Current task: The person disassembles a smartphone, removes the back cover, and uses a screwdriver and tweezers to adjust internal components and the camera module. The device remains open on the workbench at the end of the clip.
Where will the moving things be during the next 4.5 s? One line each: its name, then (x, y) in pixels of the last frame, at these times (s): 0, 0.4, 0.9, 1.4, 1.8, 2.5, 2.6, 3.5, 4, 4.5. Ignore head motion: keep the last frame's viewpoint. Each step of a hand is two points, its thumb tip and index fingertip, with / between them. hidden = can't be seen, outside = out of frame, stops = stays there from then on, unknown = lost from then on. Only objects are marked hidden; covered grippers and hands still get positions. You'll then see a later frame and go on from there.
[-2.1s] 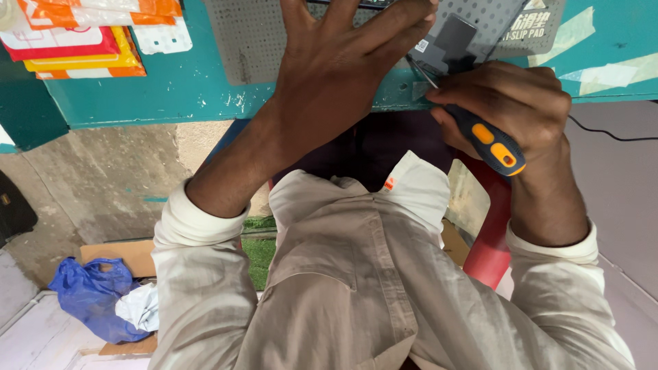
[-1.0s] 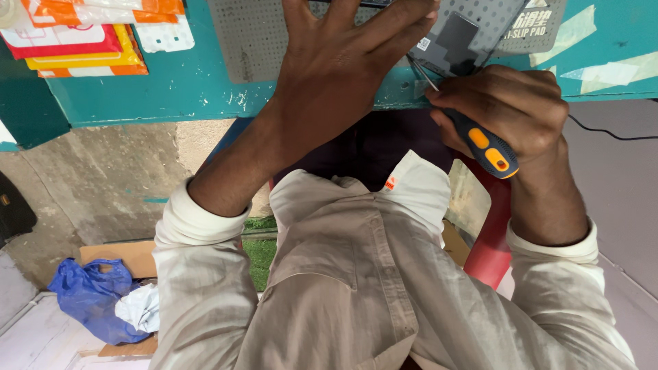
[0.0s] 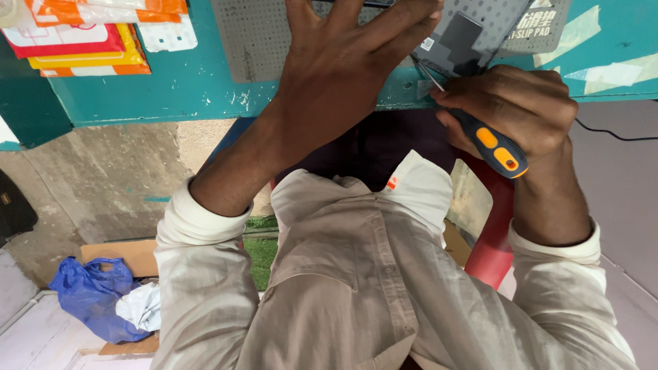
black and orange screwdriver: (483, 136) (481, 132) (486, 133) (481, 129) (485, 126) (483, 131) (484, 130) (491, 125) (481, 125) (489, 127)
left hand: (375, 42)/(420, 17) (373, 46)/(422, 18) (371, 48)/(418, 19) (368, 45)/(417, 20) (369, 52)/(418, 19) (382, 54)/(419, 15) (377, 53)/(419, 14) (405, 66)/(425, 11) (407, 65)/(427, 9) (383, 52)/(420, 13)

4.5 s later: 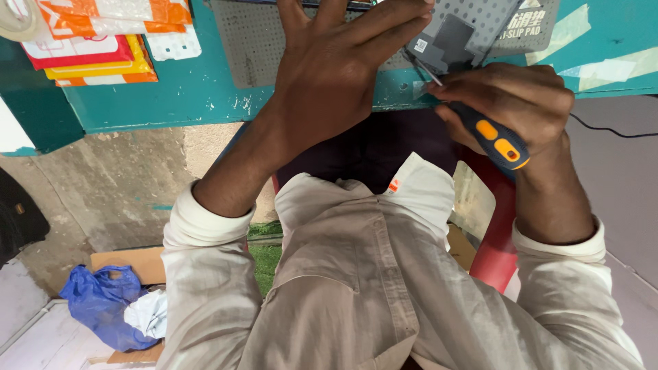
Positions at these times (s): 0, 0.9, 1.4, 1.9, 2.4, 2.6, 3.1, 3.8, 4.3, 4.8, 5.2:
black and orange screwdriver: (483, 126) (495, 125) (526, 129) (548, 88) (504, 76) (497, 62) (501, 63) (498, 69) (493, 69) stops
gray phone back cover: (469, 23) (467, 23) (465, 26) (468, 27) (451, 25) (455, 24) (447, 20) (451, 20) (448, 21) stops
left hand: (378, 57)/(412, 19) (400, 68)/(418, 32) (385, 64)/(392, 71) (394, 66)/(410, 52) (397, 62)/(396, 61) (397, 55)/(397, 52) (381, 56)/(387, 53) (403, 55)/(407, 46) (405, 47)/(402, 41) (396, 50)/(401, 42) (402, 40)/(397, 45)
right hand: (432, 95)/(443, 86) (439, 101)/(455, 88) (466, 114)/(476, 100) (474, 89)/(530, 28) (476, 65)/(490, 42) (483, 57)/(497, 38) (483, 51)/(496, 36) (480, 55)/(492, 40) (479, 57)/(487, 45) stops

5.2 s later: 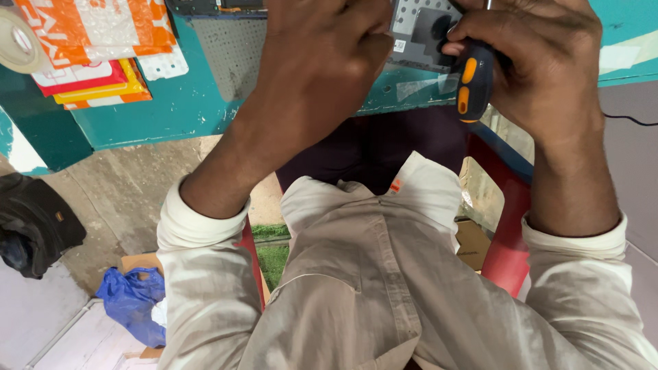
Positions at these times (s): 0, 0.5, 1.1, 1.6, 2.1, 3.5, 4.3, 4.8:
black and orange screwdriver: (477, 66) (479, 65) (482, 62) (482, 61) (480, 78) (522, 37) (519, 8) outside
gray phone back cover: (422, 22) (425, 25) (429, 20) (433, 4) outside outside stops
left hand: (377, 42)/(372, 47) (385, 36)/(383, 34) (379, 44)/(379, 38) (380, 46)/(381, 44) (402, 59)/(417, 37) (426, 130)/(463, 21) (423, 125)/(464, 17) (422, 125)/(460, 17)
right hand: (462, 54)/(467, 42) (463, 54)/(469, 41) (465, 53)/(471, 39) (468, 48)/(468, 35) (458, 63)/(459, 48) (471, 16)/outside (458, 13)/outside outside

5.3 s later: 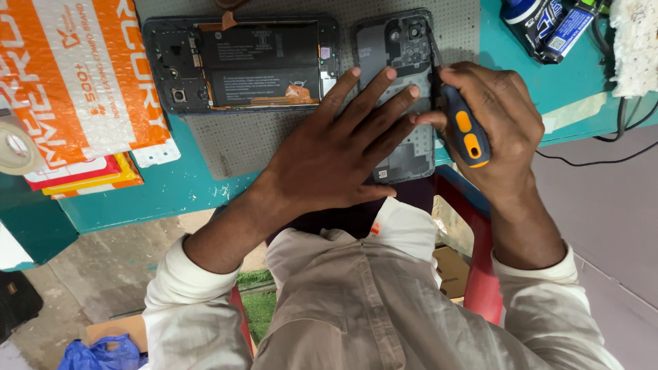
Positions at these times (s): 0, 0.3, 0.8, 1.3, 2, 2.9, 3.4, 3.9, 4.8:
black and orange screwdriver: (461, 116) (456, 112) (455, 109) (459, 100) (463, 101) (473, 88) (442, 76) (428, 66) (467, 70)
gray phone back cover: (398, 96) (398, 96) (397, 95) (398, 97) (399, 111) (403, 187) stops
right hand: (410, 115)/(449, 69) (409, 111)/(446, 69) (409, 111)/(446, 71) (418, 106)/(451, 65) (422, 115)/(457, 74) (490, 100)/(481, 57) (478, 93)/(452, 57) (419, 88)/(435, 57) (470, 90)/(472, 66)

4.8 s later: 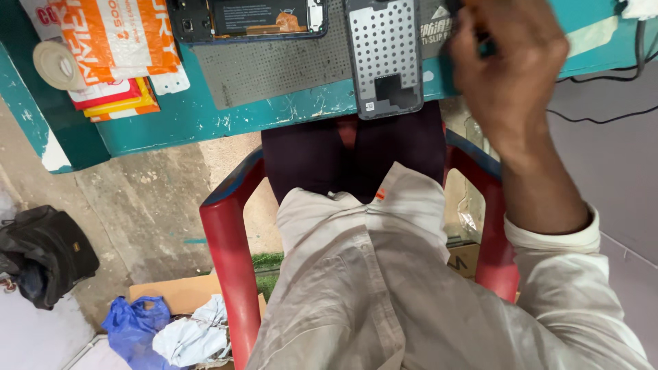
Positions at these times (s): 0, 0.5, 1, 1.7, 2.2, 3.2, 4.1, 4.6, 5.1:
black and orange screwdriver: (477, 29) outside stops
gray phone back cover: (386, 43) (386, 43) (386, 43) (407, 23) (403, 29) (403, 35) (402, 42) stops
metal tweezers: hidden hidden (473, 86) (483, 66) (471, 66) (464, 71) (466, 59) (466, 59) (466, 41)
left hand: (377, 191)/(372, 132) (415, 137)/(419, 93) (357, 100)/(367, 87) (433, 84)/outside (438, 108)/(406, 9) (435, 114)/(409, 12) stops
right hand: (476, 35)/(475, 4) (472, 40)/(509, 0) (514, 116)/(501, 75) (457, 37)/(471, 4) (459, 42)/(458, 22) (451, 43)/(452, 24) (455, 32)/(453, 15) (452, 30)/(450, 12) (454, 15)/outside

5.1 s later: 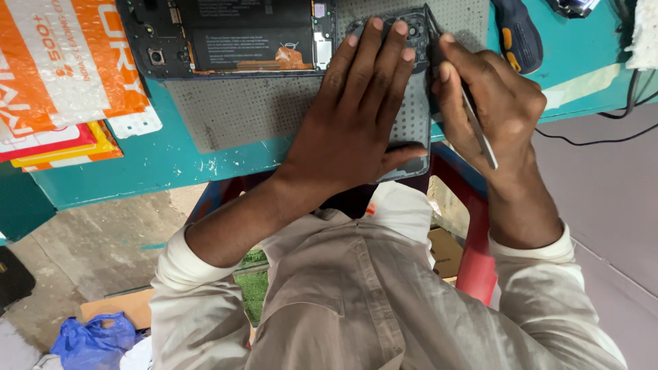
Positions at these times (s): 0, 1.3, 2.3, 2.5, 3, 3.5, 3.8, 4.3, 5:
gray phone back cover: (397, 96) (394, 97) (385, 113) (379, 112) stops
metal tweezers: (463, 90) (468, 93) (461, 122) (457, 122) (450, 145) (459, 154) (460, 156) (458, 155) (464, 137)
left hand: (430, 156)/(396, 52) (432, 158)/(398, 52) (394, 100)/(395, 64) (380, 87)/(389, 59) (381, 93)/(393, 74) (365, 92)/(371, 99) (369, 90)/(378, 86) (383, 105)/(378, 102) (279, 121)/(279, 124)
right hand: (451, 59)/(450, 41) (450, 64)/(450, 39) (439, 107)/(446, 83) (429, 110)/(440, 85) (421, 139)/(430, 123) (430, 154)/(439, 129) (432, 153)/(442, 127) (428, 163)/(438, 138) (441, 116)/(449, 99)

